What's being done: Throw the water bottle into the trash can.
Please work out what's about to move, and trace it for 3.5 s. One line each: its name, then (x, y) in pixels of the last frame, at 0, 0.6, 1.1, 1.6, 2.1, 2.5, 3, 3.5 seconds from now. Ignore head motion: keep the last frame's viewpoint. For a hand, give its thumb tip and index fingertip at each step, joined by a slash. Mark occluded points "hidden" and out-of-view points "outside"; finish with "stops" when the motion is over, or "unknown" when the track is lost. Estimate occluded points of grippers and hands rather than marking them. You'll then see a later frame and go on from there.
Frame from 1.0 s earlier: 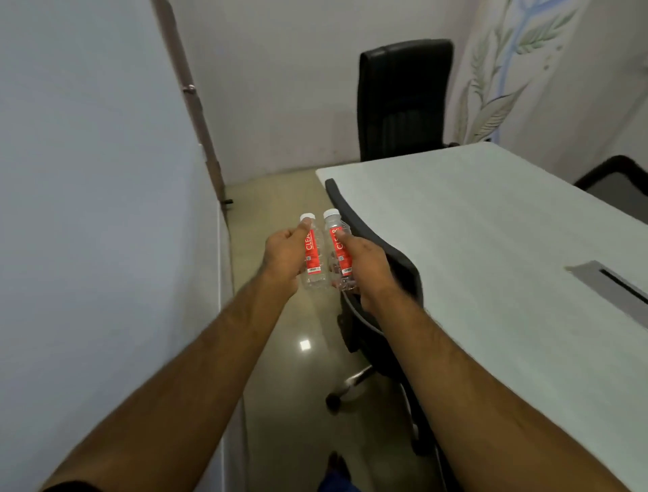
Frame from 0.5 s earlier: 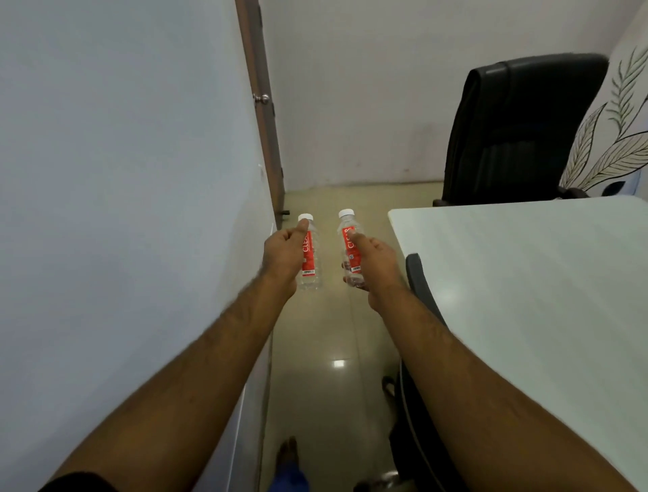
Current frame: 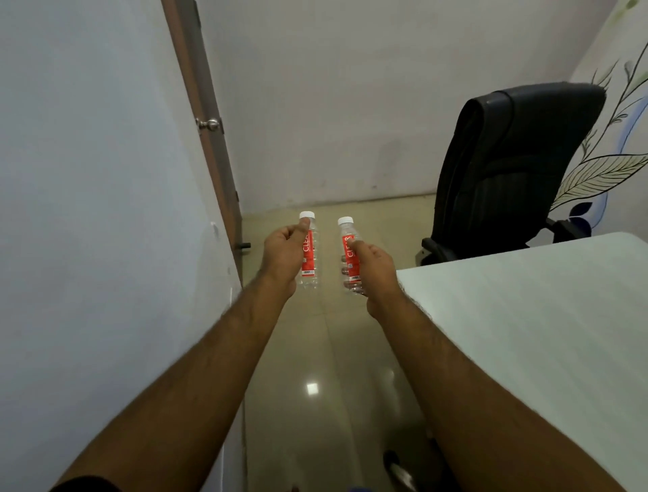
clear water bottle with red label: (308, 252) (334, 150) (362, 115) (407, 98) (456, 99) (477, 116) (476, 159) hidden
clear water bottle with red label: (350, 256) (355, 154) (377, 118) (420, 102) (470, 99) (485, 118) (479, 161) hidden
left hand: (305, 219)/(311, 227) (337, 135)/(336, 139) (366, 103)/(364, 108) (412, 89)/(410, 95) (462, 92)/(460, 96) (483, 112)/(481, 114) (482, 156)/(478, 159) (478, 169)/(474, 172)
right hand: (351, 242)/(345, 253) (356, 146)/(354, 150) (378, 111)/(377, 113) (421, 98)/(419, 102) (473, 96)/(470, 97) (487, 117)/(486, 117) (481, 159)/(479, 161) (478, 175)/(477, 176)

